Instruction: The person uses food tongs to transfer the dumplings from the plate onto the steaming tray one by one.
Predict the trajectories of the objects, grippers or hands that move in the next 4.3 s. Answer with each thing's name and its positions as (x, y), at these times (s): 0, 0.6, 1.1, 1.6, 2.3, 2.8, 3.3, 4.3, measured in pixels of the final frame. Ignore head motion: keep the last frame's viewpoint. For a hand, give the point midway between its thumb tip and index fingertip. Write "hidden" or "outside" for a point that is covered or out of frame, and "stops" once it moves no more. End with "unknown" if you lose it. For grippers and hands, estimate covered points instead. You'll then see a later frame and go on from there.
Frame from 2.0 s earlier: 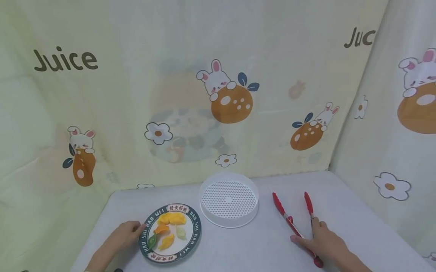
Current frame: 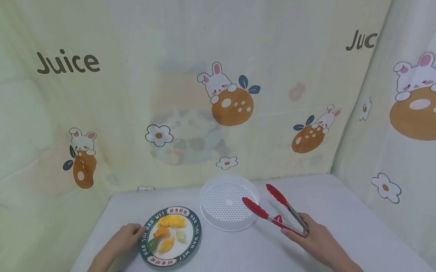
red-tipped metal tongs: (284, 218) (267, 222) (248, 226) (230, 233) (211, 239) (208, 239) (209, 234) (245, 204)
pale white dumpling: (181, 236) (181, 236) (181, 236) (181, 236) (181, 236) (182, 231) (181, 224) (225, 194)
right hand: (295, 220) (278, 224) (260, 231) (244, 238) (225, 244) (222, 244) (222, 239) (257, 208)

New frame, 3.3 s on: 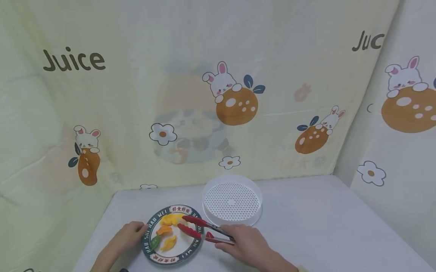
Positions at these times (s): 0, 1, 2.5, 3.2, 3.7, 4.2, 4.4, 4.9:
red-tipped metal tongs: (211, 233) (248, 204) (219, 222) (196, 250) (195, 251) (195, 245) (197, 243) (202, 236)
pale white dumpling: (184, 223) (227, 193) (228, 198) stops
yellow dumpling: (170, 243) (170, 243) (170, 243) (170, 243) (163, 246) (162, 239) (163, 236) (169, 227)
right hand: (224, 238) (259, 208) (232, 226) (211, 250) (210, 252) (212, 247) (213, 245) (218, 240)

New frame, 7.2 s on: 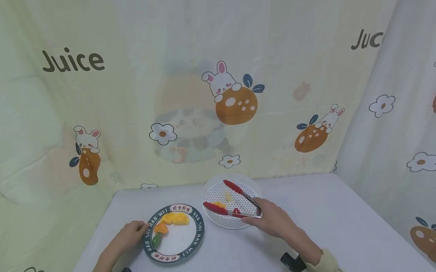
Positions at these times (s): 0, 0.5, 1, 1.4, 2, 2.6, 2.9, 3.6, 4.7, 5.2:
red-tipped metal tongs: (238, 206) (232, 207) (220, 214) (208, 226) (203, 229) (202, 232) (202, 229) (210, 223) (230, 213) (240, 209)
yellow dumpling: (181, 218) (181, 218) (181, 218) (181, 218) (181, 218) (180, 223) (176, 219) (184, 212) (206, 201) (215, 195)
right hand: (254, 208) (246, 210) (235, 218) (224, 227) (218, 229) (217, 236) (218, 234) (225, 226) (246, 217) (254, 212)

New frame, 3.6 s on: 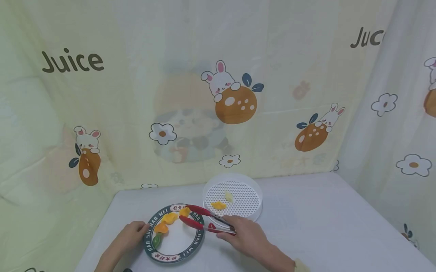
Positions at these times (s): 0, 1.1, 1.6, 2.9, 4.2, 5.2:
red-tipped metal tongs: (211, 222) (231, 213) (241, 208) (247, 201) (245, 198) (212, 214)
yellow dumpling: (185, 212) (206, 200) (215, 195) (226, 192) (224, 195) (224, 195)
right hand: (226, 225) (246, 216) (255, 212) (260, 206) (258, 202) (226, 217)

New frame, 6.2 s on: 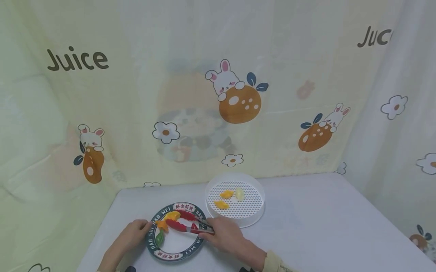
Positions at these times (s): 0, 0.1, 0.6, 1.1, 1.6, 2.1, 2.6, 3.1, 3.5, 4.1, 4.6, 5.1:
red-tipped metal tongs: (194, 225) (195, 225) (196, 219) (203, 216) (217, 212) (241, 207) (256, 206) (256, 208) (255, 196) (240, 200) (225, 206) (205, 221)
yellow dumpling: (172, 216) (172, 216) (173, 209) (178, 205) (192, 201) (215, 195) (234, 196) (234, 202) stops
right hand: (210, 229) (210, 230) (211, 225) (217, 220) (231, 217) (255, 211) (268, 212) (269, 213) (267, 202) (254, 204) (240, 210) (221, 224)

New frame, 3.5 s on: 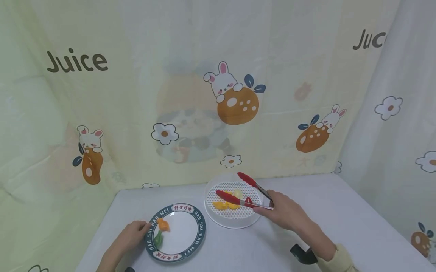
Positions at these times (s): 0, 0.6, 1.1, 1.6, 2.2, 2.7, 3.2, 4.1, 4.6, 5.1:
red-tipped metal tongs: (253, 196) (239, 201) (223, 207) (203, 222) (189, 224) (188, 226) (189, 220) (214, 212) (236, 203) (242, 205)
orange dumpling: (163, 225) (163, 225) (163, 225) (163, 225) (163, 225) (167, 218) (167, 210) (192, 199) (214, 189) (222, 195)
right hand: (265, 202) (252, 204) (238, 211) (219, 225) (204, 227) (203, 230) (204, 223) (229, 217) (250, 206) (256, 208)

